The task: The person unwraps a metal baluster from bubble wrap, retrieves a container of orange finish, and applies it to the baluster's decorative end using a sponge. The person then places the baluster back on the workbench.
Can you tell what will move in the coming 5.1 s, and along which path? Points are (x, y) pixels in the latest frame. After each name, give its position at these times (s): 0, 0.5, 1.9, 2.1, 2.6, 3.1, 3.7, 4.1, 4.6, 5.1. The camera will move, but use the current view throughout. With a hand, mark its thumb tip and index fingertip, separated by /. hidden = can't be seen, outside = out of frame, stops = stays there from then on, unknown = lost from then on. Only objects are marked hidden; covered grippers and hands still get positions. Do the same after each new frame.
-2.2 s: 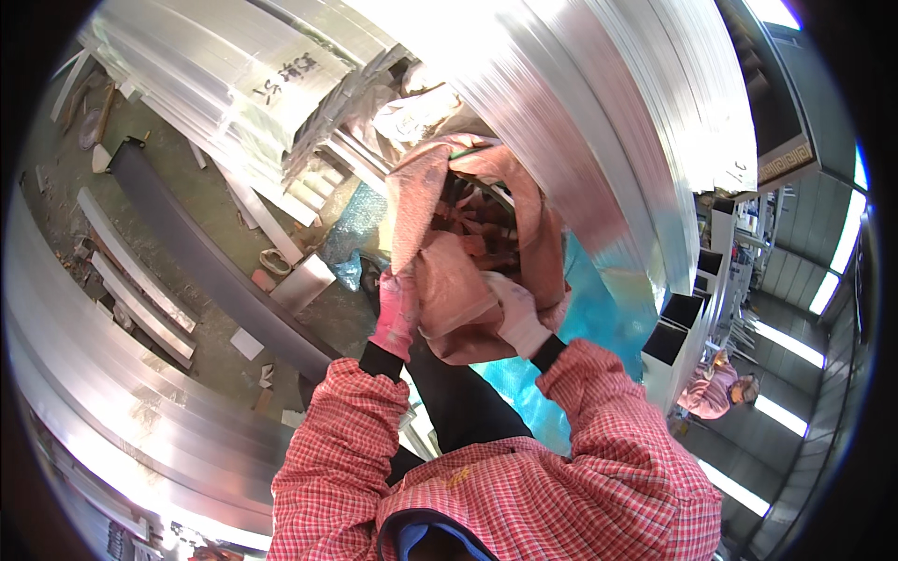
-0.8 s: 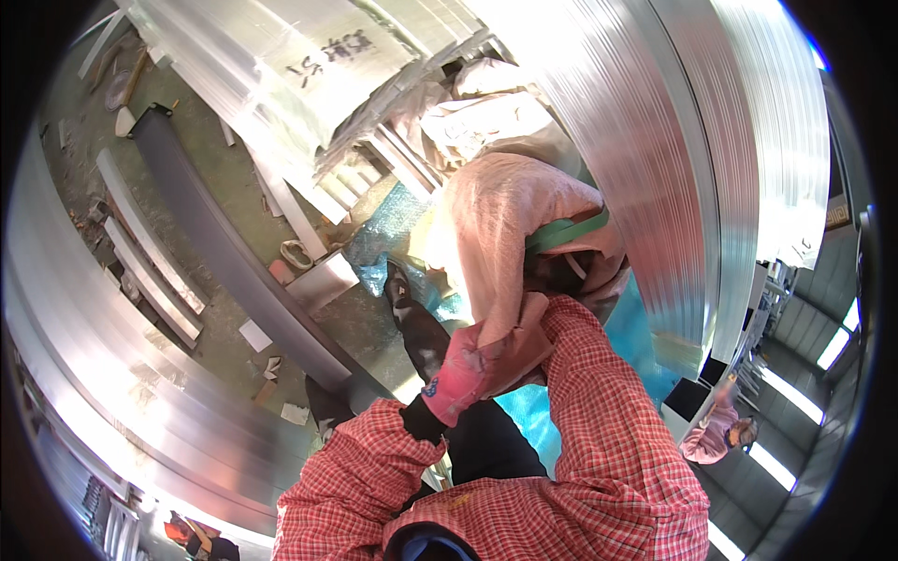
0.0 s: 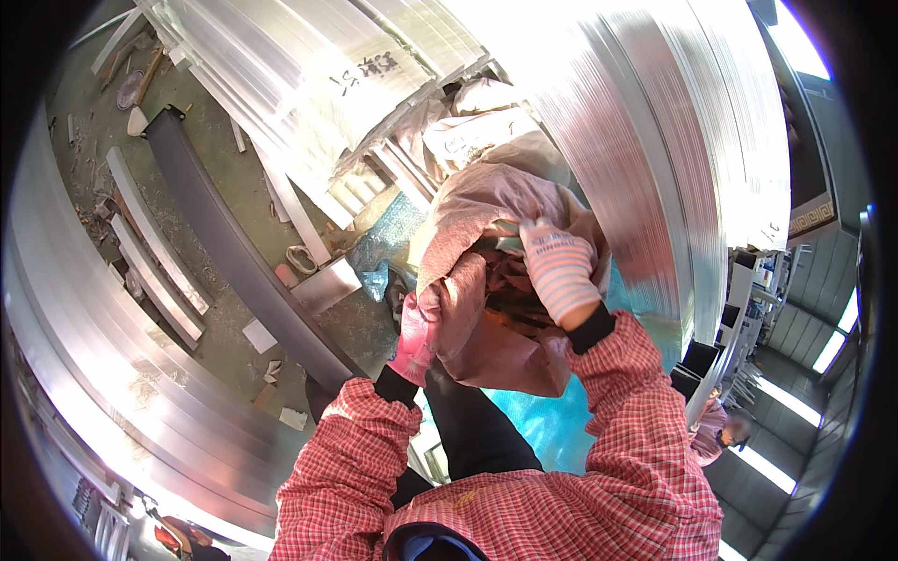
pink woven sack: (505, 273) (513, 264) (490, 199) stops
large blue bubble wrap sheet: hidden hidden hidden outside outside outside outside outside outside (484, 525)
left hand: (439, 289)/(446, 282) (445, 282)/(459, 278) (283, 368)/(288, 366) (247, 421)/(253, 418) (192, 415)/(197, 408) (296, 456)/(293, 450) (489, 557)/(496, 550) outside (540, 531)/(568, 525) (390, 368)/(392, 351)
right hand: (534, 244)/(527, 228) (477, 307)/(490, 291) (538, 279)/(535, 248) (597, 387)/(607, 362) (567, 528)/(591, 522) outside outside outside outside (342, 542)/(339, 539)

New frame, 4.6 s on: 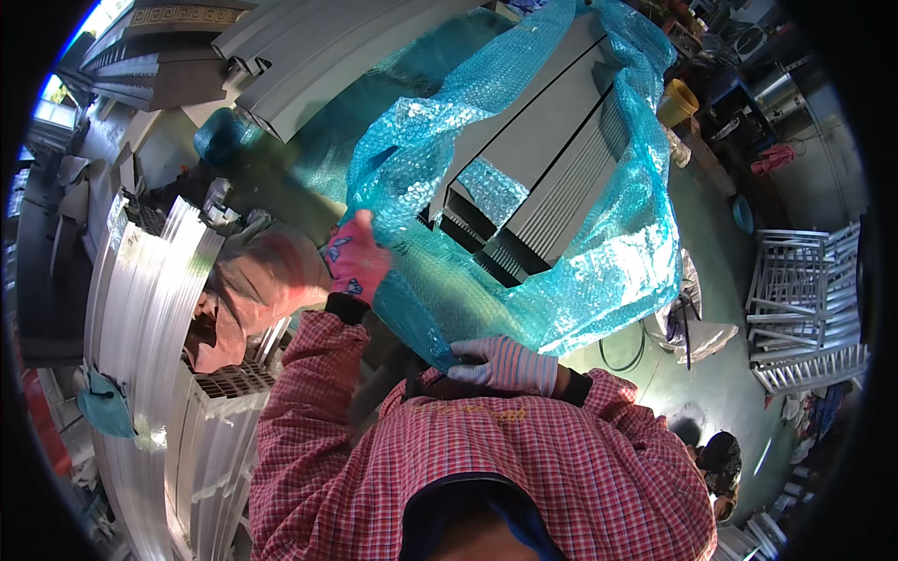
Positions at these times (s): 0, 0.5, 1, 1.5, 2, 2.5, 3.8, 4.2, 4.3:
large blue bubble wrap sheet: (484, 280) (414, 285) (514, 302) (601, 211) (643, 198) (667, 181) (667, 181) (717, 164) (719, 163)
left hand: (383, 243)/(365, 216) (338, 350)/(331, 348) (348, 293)/(358, 296) (440, 192)/(435, 184) (564, 234)/(563, 180) (565, 212)/(572, 156) (661, 134)/(659, 113) (692, 146)/(689, 129) (695, 150)/(691, 134)
right hand: (455, 371)/(446, 353) (559, 375)/(563, 374) (587, 281)/(587, 276) (632, 165)/(646, 158) (641, 321)/(641, 325) (662, 310)/(656, 309) (716, 243)/(710, 239) (720, 253)/(715, 251) (719, 255)/(715, 253)

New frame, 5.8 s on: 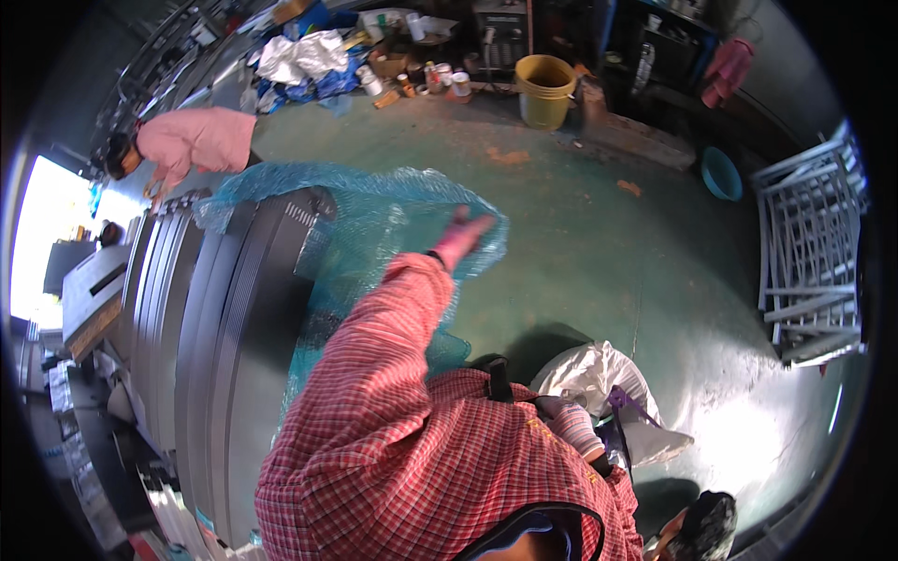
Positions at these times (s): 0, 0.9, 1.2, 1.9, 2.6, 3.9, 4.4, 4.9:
large blue bubble wrap sheet: (372, 252) (356, 238) (349, 227) (341, 257) (341, 257) hidden hidden hidden
left hand: (490, 220)/(466, 213) (290, 188)/(262, 219) (287, 175)/(262, 202) (334, 160)/(319, 162) (277, 132)/(260, 134) (328, 79)/(327, 83) (341, 76)/(340, 78) (335, 88)/(336, 87)
right hand: (537, 414)/(530, 405) (557, 261)/(550, 260) (537, 196)/(530, 198) (445, 102)/(442, 110) (374, 84)/(373, 93) (360, 56)/(373, 61) (371, 57)/(375, 62) (385, 73)/(392, 75)

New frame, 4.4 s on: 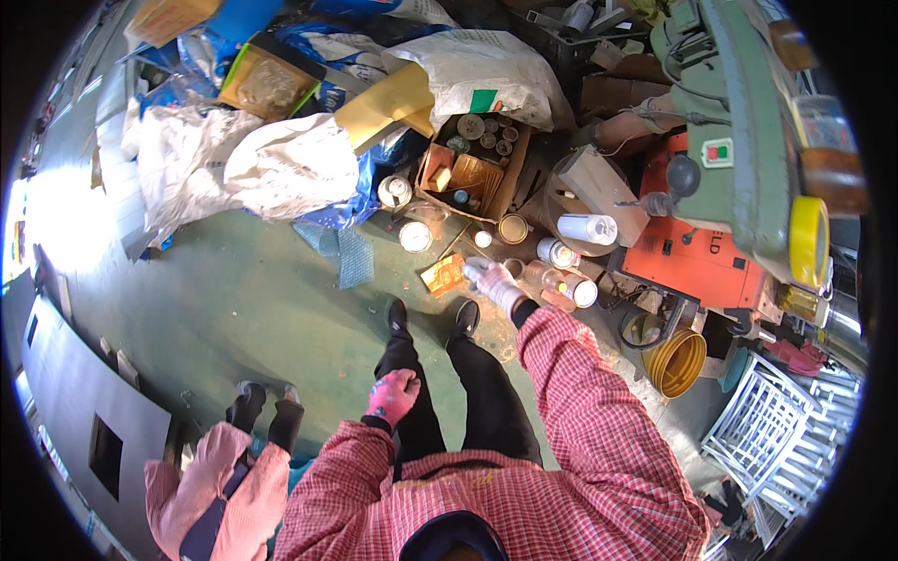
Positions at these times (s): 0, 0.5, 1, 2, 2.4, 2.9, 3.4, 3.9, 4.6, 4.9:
orange-stained sponge block: (441, 178) (441, 178) (442, 181) (433, 336) (456, 388) (421, 407) (205, 417) (137, 398) (75, 263) (72, 190)
left hand: (416, 380)/(412, 376) (385, 356)/(384, 345) (377, 352)/(377, 341) (427, 339)/(421, 325) (450, 362)/(445, 360) (398, 361)/(397, 347) (227, 389)/(222, 365) (179, 391)/(161, 362) (93, 266)/(94, 255) (86, 192)/(90, 186)
right hand: (461, 267)/(462, 263) (444, 198)/(454, 196) (454, 180)/(446, 180) (431, 363)/(427, 327) (437, 393)/(446, 366) (443, 404)/(440, 349) (239, 405)/(217, 365) (153, 401)/(144, 376) (68, 253)/(70, 232) (110, 127)/(109, 122)

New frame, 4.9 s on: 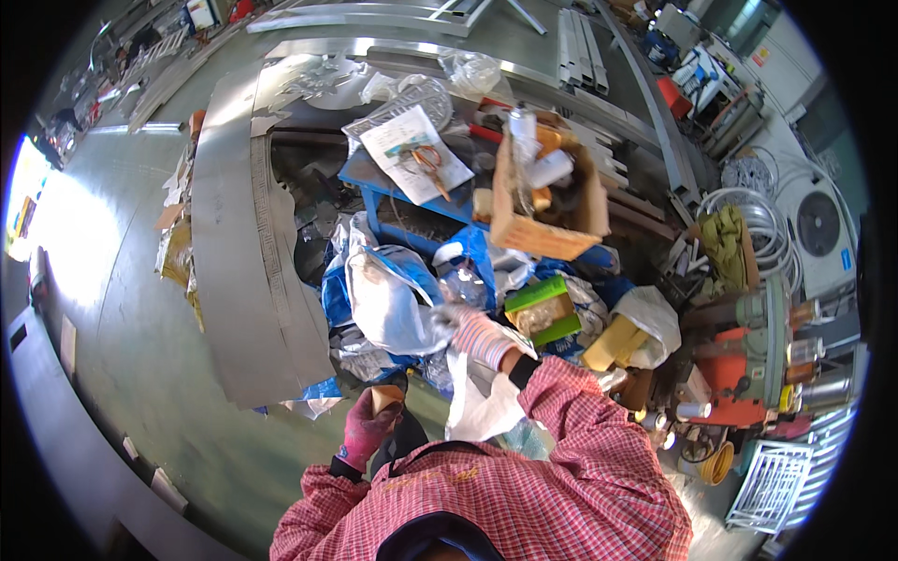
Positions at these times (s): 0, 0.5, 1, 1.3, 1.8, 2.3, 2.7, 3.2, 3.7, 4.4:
orange-stained sponge block: (386, 400) (333, 379) (350, 322) (433, 383) (535, 460) (615, 495) (603, 495) (594, 506) (588, 510) (580, 511)
rusty metal scissors: (427, 165) (425, 169) (433, 170) (499, 359) (621, 483) (624, 554) (609, 541) (605, 547) (594, 552) (591, 555)
left hand: (394, 403)/(390, 392) (341, 381)/(336, 372) (364, 336)/(354, 308) (434, 405)/(447, 383) (545, 431)/(555, 461) (619, 502)/(624, 482) (600, 505)/(612, 481) (587, 522)/(597, 500) (581, 526)/(594, 497) (569, 525)/(593, 500)
right hand: (439, 327)/(430, 315) (446, 201)/(452, 202) (456, 195)/(464, 196) (485, 348)/(482, 350) (541, 506)/(536, 486) (572, 535)/(588, 516) (550, 531)/(580, 507) (545, 539)/(571, 518) (542, 541)/(559, 517) (547, 539)/(545, 532)

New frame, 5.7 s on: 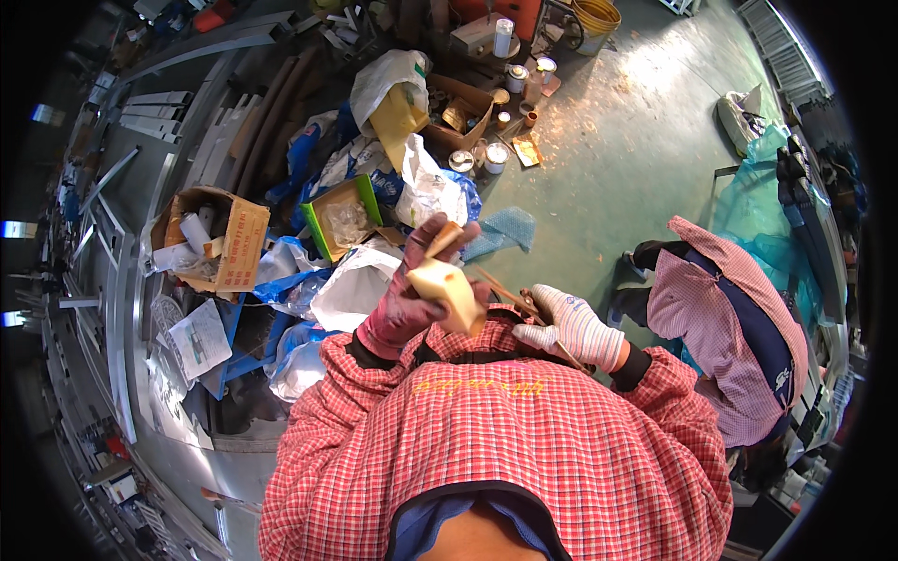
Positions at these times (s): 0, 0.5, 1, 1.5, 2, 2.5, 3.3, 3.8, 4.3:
orange-stained sponge block: (449, 295) (467, 259) (454, 258) (471, 259) (477, 260) (478, 258) (441, 264) (448, 283) (451, 291)
rusty metal scissors: (525, 306) (536, 233) (543, 253) (530, 281) (525, 284) (529, 291) (536, 291) (511, 281) (513, 281)
left hand: (443, 316)/(444, 212) (450, 272)/(437, 210) (448, 269)/(445, 233) (474, 272)/(454, 232) (485, 273)/(464, 240) (491, 282)/(480, 208) (432, 278)/(435, 205) (466, 308)/(419, 251) (475, 313)/(423, 264)
right hand: (515, 332)/(528, 307) (492, 275)/(498, 247) (514, 296)/(524, 249) (514, 332)/(526, 272) (512, 316)/(523, 273) (521, 310)/(532, 301) (527, 316)/(532, 300) (514, 314)/(520, 283) (516, 307)/(516, 278)

